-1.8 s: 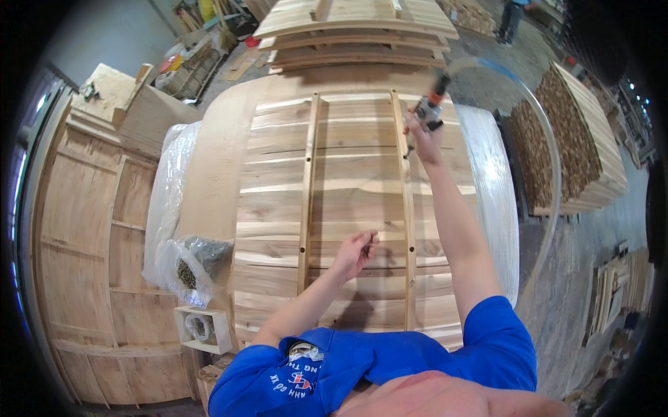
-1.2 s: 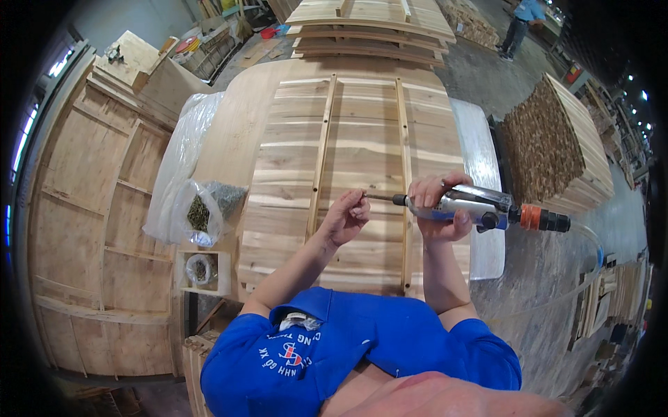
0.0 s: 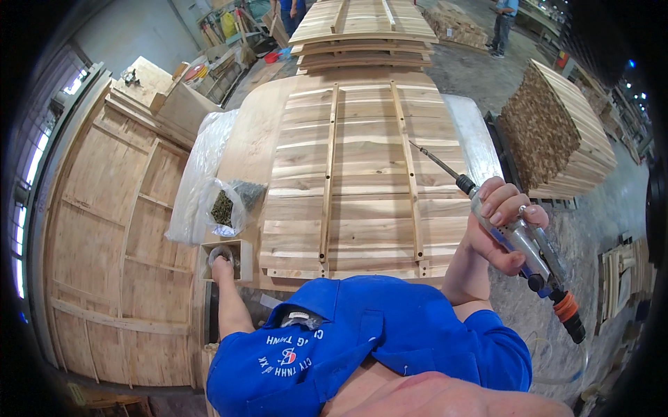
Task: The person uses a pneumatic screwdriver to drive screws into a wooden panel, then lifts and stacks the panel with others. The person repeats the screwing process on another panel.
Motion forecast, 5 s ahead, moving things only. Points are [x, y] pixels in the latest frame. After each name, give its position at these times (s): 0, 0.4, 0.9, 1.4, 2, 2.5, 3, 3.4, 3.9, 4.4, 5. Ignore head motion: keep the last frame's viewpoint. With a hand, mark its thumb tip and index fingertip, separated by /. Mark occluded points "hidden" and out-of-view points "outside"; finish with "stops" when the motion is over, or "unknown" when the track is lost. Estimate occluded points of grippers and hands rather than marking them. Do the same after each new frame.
silver pneumatic screwdriver: [519, 240] [517, 233] [507, 207] [483, 189] [464, 167] [446, 108] [397, 46] [392, 63] [392, 63] [438, 66] [520, 201]
small metal screw: [413, 144] [410, 140] [395, 131] [383, 139] [381, 138] [391, 110] [391, 75] [388, 76] hidden hidden hidden
left hand: [228, 258]/[226, 259] [222, 257]/[222, 256] [254, 212]/[252, 209] [375, 150]/[379, 143] [378, 151]/[380, 145] [392, 126]/[394, 118] [393, 87]/[394, 78] [393, 91]/[393, 84] [379, 96]/[382, 95] [242, 164]/[244, 163] [238, 199]/[215, 196]
right hand: [520, 273]/[535, 212] [520, 261]/[530, 205] [505, 232]/[511, 179] [476, 200]/[471, 153] [451, 167]/[445, 131] [428, 99]/[426, 85] [389, 39]/[389, 39] [385, 43]/[387, 42] [382, 46]/[385, 42] [433, 60]/[426, 57] [527, 200]/[521, 193]

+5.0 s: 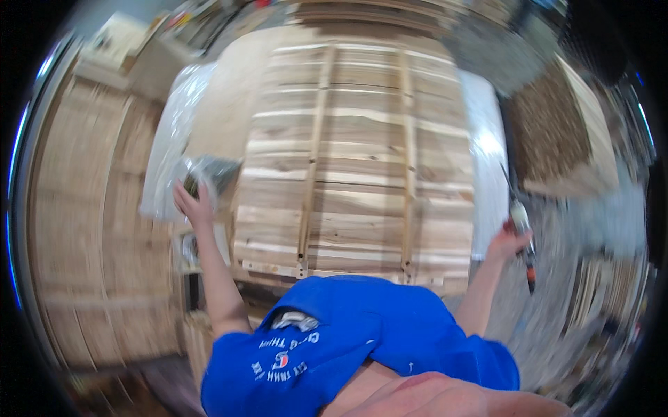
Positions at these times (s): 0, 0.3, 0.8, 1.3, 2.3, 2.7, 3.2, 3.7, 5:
silver pneumatic screwdriver: [522, 227] [489, 251] [482, 217] [482, 217] [482, 217] [479, 219] [467, 219] [474, 229] [472, 240]
wooden panel with two battens: [361, 146] [361, 146] [361, 146] [361, 146] [361, 146] [361, 146] [361, 146] [361, 146] [346, 152]
left hand: [206, 182]/[180, 178] [317, 234]/[305, 210] [313, 231]/[308, 207] [324, 235]/[320, 212] [496, 286]/[499, 268] [501, 221]/[488, 200] [486, 216]/[481, 199] [492, 237]/[491, 216] [466, 272]/[461, 270]
right hand: [530, 231]/[525, 220] [501, 251]/[493, 238] [477, 197]/[463, 186] [452, 319]/[449, 317] [451, 374]/[450, 370] [479, 369]/[477, 367] [529, 305]/[526, 305] [548, 244]/[546, 243] [404, 144]/[393, 136]

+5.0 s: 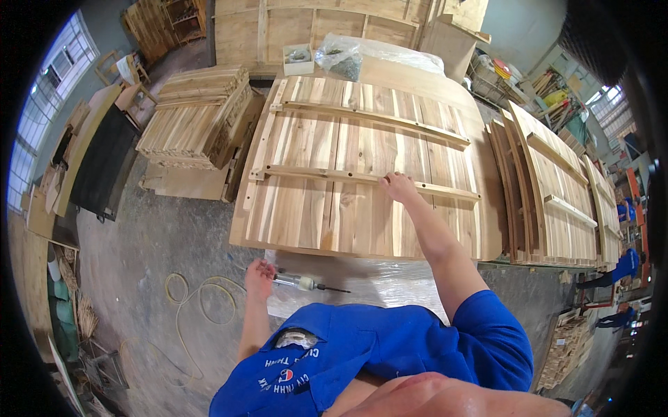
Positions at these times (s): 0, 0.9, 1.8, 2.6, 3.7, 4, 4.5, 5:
silver pneumatic screwdriver: [292, 281] hidden [263, 245] stops
wooden panel with two battens: [371, 151] [386, 160] [563, 133] [559, 144] [549, 166] [554, 162] [559, 167] [560, 169]
left hand: [258, 258]/[261, 258] [267, 231]/[263, 226] [610, 64]/[600, 45] [461, 207]/[452, 204] [485, 173]/[474, 159] [502, 149]/[490, 134] [523, 154]/[515, 143] [521, 164]/[511, 150]
right hand: [380, 181]/[389, 178] [425, 265]/[425, 234] [536, 191]/[561, 164] [581, 194]/[590, 184] [573, 215]/[572, 212] [576, 214]/[575, 209] [586, 212]/[582, 217] [586, 232]/[580, 232]

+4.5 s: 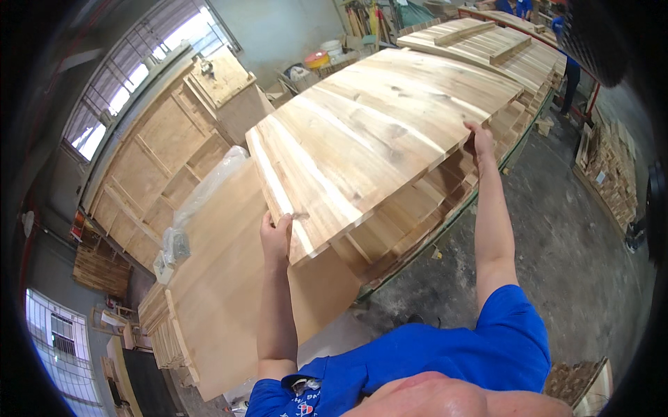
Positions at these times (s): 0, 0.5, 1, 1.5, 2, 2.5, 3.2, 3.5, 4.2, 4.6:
wooden panel with two battens: [376, 130] [377, 137] [380, 136] [380, 130] [381, 131] [386, 126] [383, 108] [377, 92] stops
left hand: [289, 213]/[281, 205] [303, 219]/[293, 208] [306, 214]/[299, 204] [302, 217]/[303, 207] [306, 218]/[296, 207] [308, 213]/[291, 203] [303, 205]/[295, 193] [360, 286]/[347, 272] outside [576, 396]/[583, 387]
right hand: [470, 121]/[472, 132] [497, 136]/[493, 142] [477, 126]/[477, 134] [474, 124]/[475, 133] [481, 127]/[481, 133] [485, 127]/[481, 137] [449, 367]/[452, 362] outside unknown

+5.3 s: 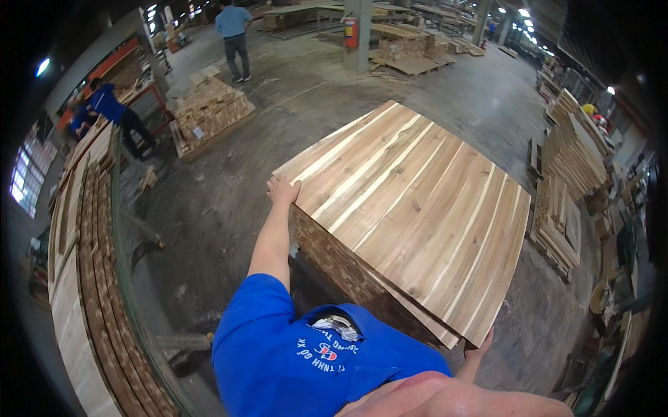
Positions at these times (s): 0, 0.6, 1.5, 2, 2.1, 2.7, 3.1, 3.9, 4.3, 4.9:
plain striped wooden panel: [417, 208] [435, 262] [425, 375] outside [492, 391] [455, 160] [413, 119] outside outside outside
left hand: [298, 182]/[282, 176] [286, 308]/[285, 281] [262, 393]/[274, 385] unknown
right hand: [493, 325]/[485, 315] [521, 352]/[519, 340] [536, 395]/[533, 395] unknown

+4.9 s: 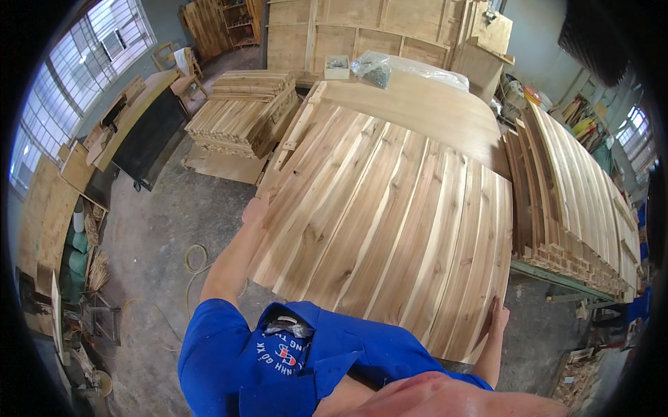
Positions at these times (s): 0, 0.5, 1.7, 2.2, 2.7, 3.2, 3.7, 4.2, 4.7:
plain striped wooden panel: [391, 224] [397, 203] [389, 159] [385, 162] [392, 153] stops
left hand: [268, 193]/[261, 204] [295, 165]/[288, 172] [307, 204]/[302, 179] [306, 196]/[302, 174] [216, 271]/[210, 268] [194, 310]/[195, 313] [181, 244]/[182, 243] [220, 138]/[222, 141] [258, 96]/[259, 99]
right hand: [498, 295]/[495, 308] [502, 256]/[500, 268] [490, 203]/[498, 206] [478, 203]/[489, 202] [314, 177]/[321, 164] [300, 171]/[305, 160] [301, 175]/[305, 162] [303, 169]/[315, 161] [325, 115]/[339, 113]

